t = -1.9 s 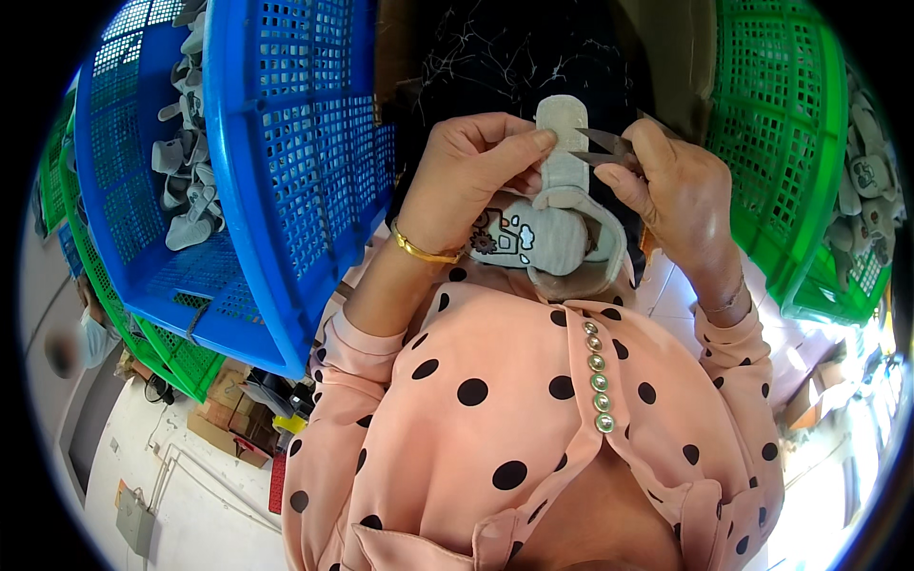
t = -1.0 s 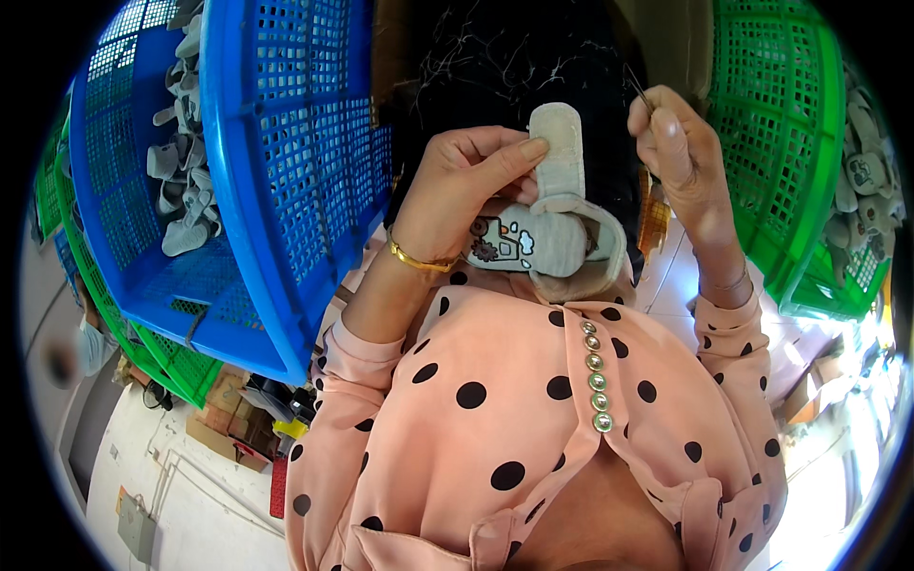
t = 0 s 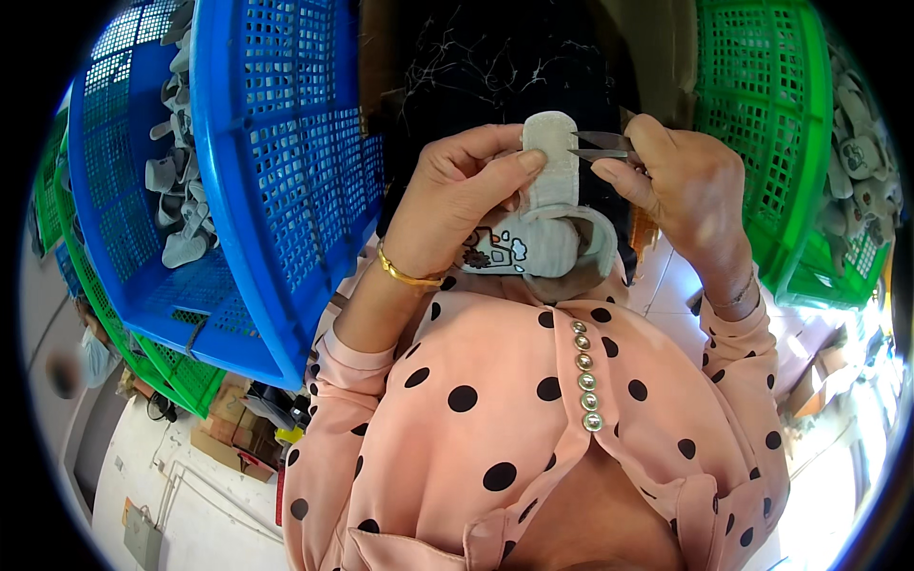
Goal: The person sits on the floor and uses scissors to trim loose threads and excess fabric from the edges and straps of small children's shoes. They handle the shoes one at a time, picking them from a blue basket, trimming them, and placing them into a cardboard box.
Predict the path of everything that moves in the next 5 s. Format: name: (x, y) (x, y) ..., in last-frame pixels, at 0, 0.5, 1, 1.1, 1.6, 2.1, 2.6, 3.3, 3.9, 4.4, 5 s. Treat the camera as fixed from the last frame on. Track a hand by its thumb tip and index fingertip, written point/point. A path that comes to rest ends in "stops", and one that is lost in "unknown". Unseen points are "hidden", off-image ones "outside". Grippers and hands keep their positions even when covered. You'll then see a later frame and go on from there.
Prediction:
small grey children's shoe with strap: (540, 237) (539, 239) (538, 241) (540, 239) (542, 239) (565, 181) (551, 164) (558, 108) (554, 303) (553, 240) (534, 204)
metal thread snips: (611, 147) (611, 152) (604, 153) (625, 121) (610, 80) (640, 132) (683, 78) (697, 116) (603, 204) (617, 175) (596, 135)
left hand: (536, 154)/(546, 140) (533, 163)/(545, 151) (533, 169)/(545, 156) (533, 167)/(545, 156) (536, 170)/(547, 162) (571, 166)/(571, 146) (453, 61)/(453, 56) (599, 179)/(605, 173) (561, 259)/(564, 249) (550, 172)/(557, 178) (531, 140)/(540, 146)
right hand: (593, 169)/(649, 161) (598, 167)/(654, 169) (593, 166)/(640, 162) (596, 159)/(634, 146) (611, 106)/(628, 94) (593, 118)/(611, 101) (617, 86)/(606, 111) (637, 139)/(646, 110) (561, 209)/(565, 184) (596, 191)/(656, 188) (587, 148)/(635, 144)

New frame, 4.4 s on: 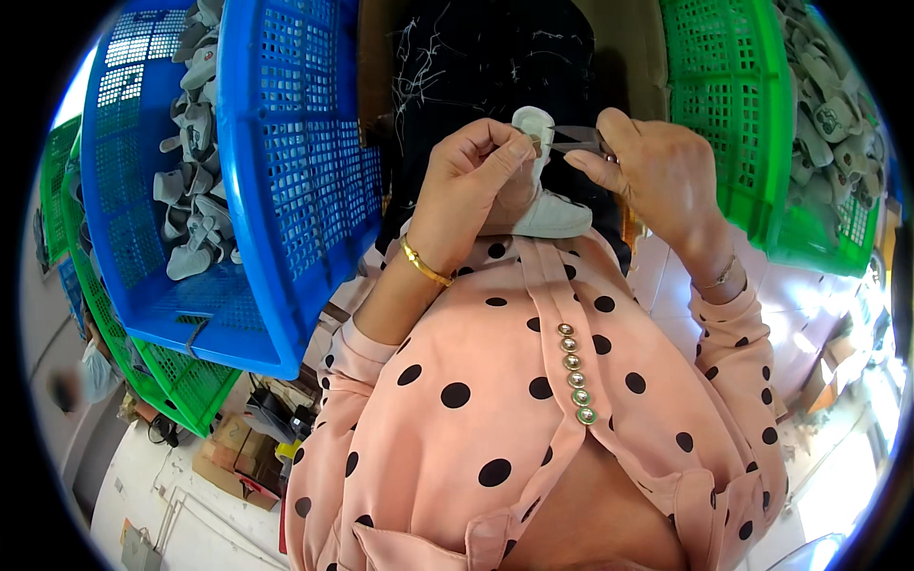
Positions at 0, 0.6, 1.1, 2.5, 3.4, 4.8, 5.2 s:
small grey children's shoe with strap: (536, 204) (517, 177) (507, 179) (508, 162) (528, 172) stops
metal thread snips: (588, 141) (568, 114) (557, 96) (543, 97) (546, 116) (539, 134) (545, 117)
left hand: (527, 141)/(534, 149) (509, 121)/(518, 126) (434, 101)/(425, 70) (456, 104)/(463, 102) (499, 149)/(503, 135) (506, 147)/(490, 125) (506, 153)/(490, 126)
right hand: (571, 157)/(626, 149) (561, 126)/(604, 117) (530, 101)/(541, 126) (524, 114)/(560, 110) (520, 125)/(530, 139) (533, 145)/(572, 135) (516, 126)/(525, 139)

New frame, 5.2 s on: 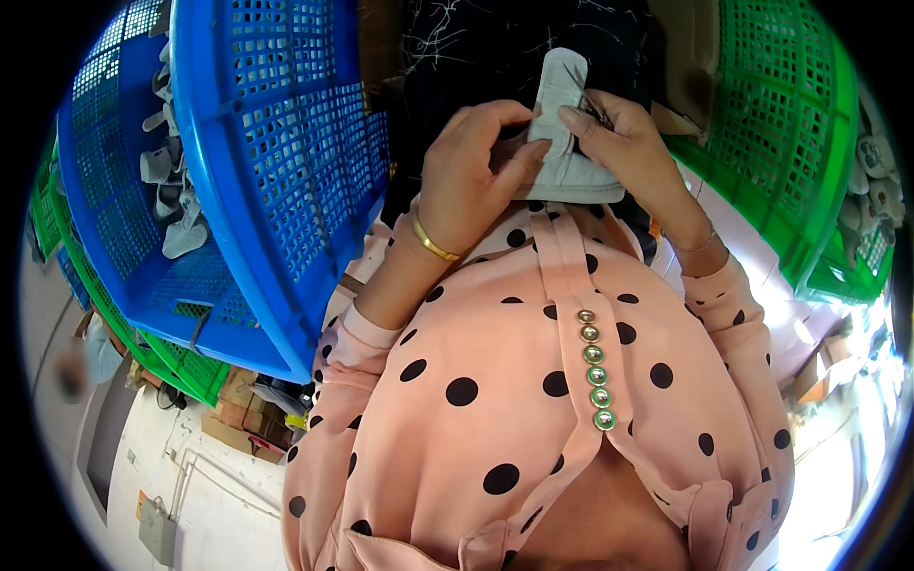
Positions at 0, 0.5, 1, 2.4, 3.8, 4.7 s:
small grey children's shoe with strap: (561, 168) (558, 172) (556, 176) (547, 167) (555, 133) (525, 114)
metal thread snips: (591, 106) (587, 118) (579, 131) (603, 81) (645, 110) (626, 147)
left hand: (545, 148)/(528, 115) (542, 135)/(521, 130) (538, 125)/(527, 130) (535, 134)/(521, 146) (505, 145)/(501, 123) (471, 115)/(481, 110)
right hand: (557, 116)/(564, 127) (557, 121)/(575, 133) (572, 146)/(614, 136) (570, 92)/(581, 100) (598, 123)/(618, 72) (595, 172)/(638, 152)

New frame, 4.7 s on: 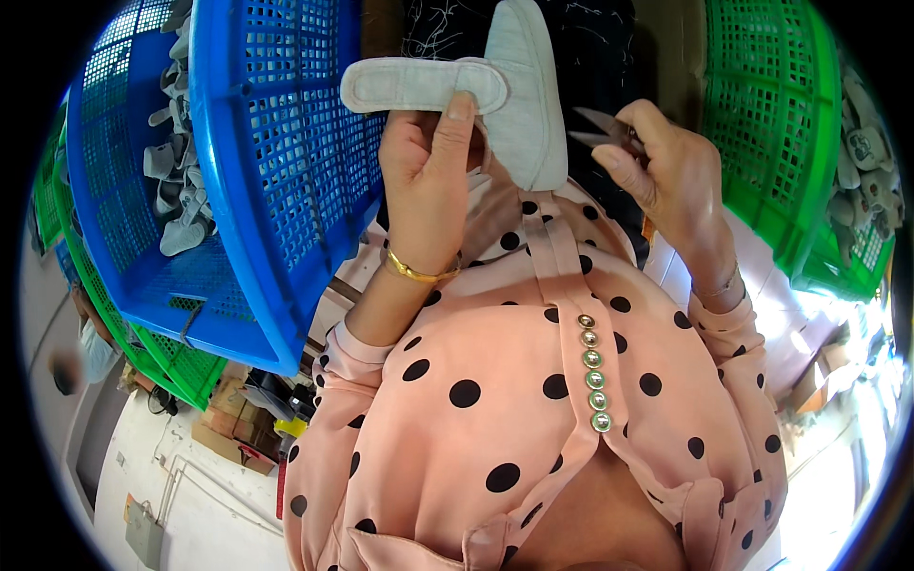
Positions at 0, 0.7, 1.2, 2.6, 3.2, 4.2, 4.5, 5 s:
small grey children's shoe with strap: (517, 100) (510, 102) (510, 98) (549, 146) (556, 161) stops
metal thread snips: (614, 133) (585, 150) (588, 146) (642, 141) (631, 156) (615, 149) (588, 147) (583, 147)
left hand: (466, 99)/(476, 97) (450, 93)/(472, 86) (446, 89)/(472, 80) (545, 213)/(538, 161) (534, 196)/(526, 168) (546, 147)/(536, 158) stops
right hand: (585, 156)/(627, 139) (573, 170)/(632, 163) (575, 161)/(637, 170) (604, 158)/(598, 119) (599, 161)/(594, 138) (603, 161)/(636, 157) (585, 161)/(627, 165) (581, 159)/(625, 163)

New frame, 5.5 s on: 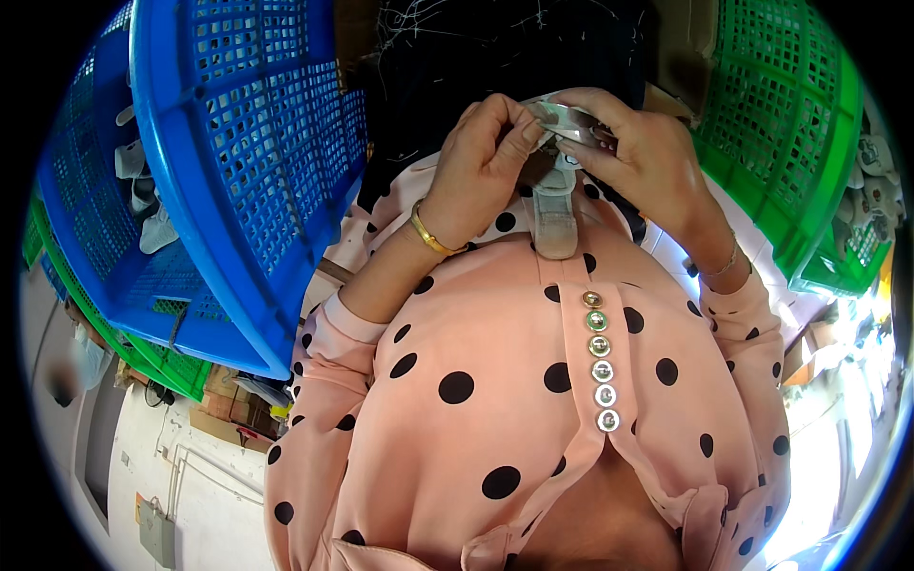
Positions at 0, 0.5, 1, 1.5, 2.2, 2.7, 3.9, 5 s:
small grey children's shoe with strap: (554, 147) (544, 146) (534, 143) (534, 216) (533, 220) stops
metal thread snips: (576, 126) (563, 112) (565, 97) (600, 147) (577, 156) (577, 157) (574, 123) (569, 158)
left hand: (537, 127)/(528, 137) (519, 114)/(516, 124) (512, 118)/(512, 102) (526, 155)/(538, 154) (509, 151)/(525, 148) (509, 157)/(524, 153) (504, 162)/(524, 152) (501, 161)/(525, 153)
right hand: (566, 143)/(574, 114) (557, 128)/(573, 118) (555, 116)/(579, 114) (570, 157)/(583, 138) (568, 175)/(619, 165) (568, 174)/(620, 168) (553, 160)/(598, 163) (564, 176)/(617, 166)

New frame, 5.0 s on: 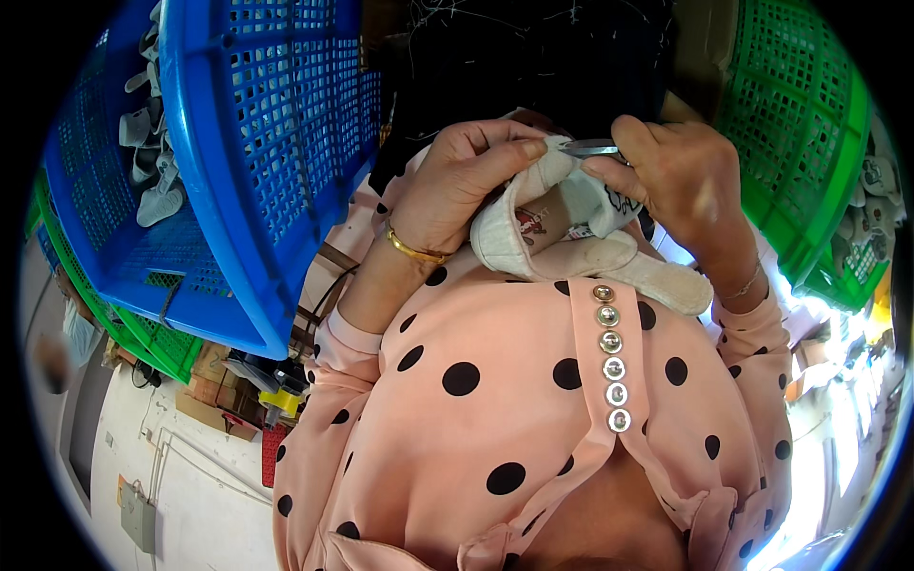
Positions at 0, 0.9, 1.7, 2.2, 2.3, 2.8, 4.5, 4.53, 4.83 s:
metal thread snips: (597, 148) (594, 151) (619, 131) (615, 125) (614, 125) (611, 128) (590, 163) (589, 164) (609, 150)
left hand: (529, 146)/(552, 141) (535, 152)/(556, 147) (535, 157)/(551, 146) (549, 156)/(565, 128) (553, 156)/(568, 129) (554, 160)/(567, 140) (524, 163)/(542, 157) (522, 162)/(541, 158) (516, 162)/(536, 153)
right hand: (591, 166)/(643, 161) (587, 170)/(637, 161) (587, 152)/(593, 137) (579, 149)/(592, 159) (581, 148)/(590, 160) (590, 150)/(594, 164) (573, 182)/(624, 157) (572, 183)/(621, 156) (585, 179)/(632, 157)

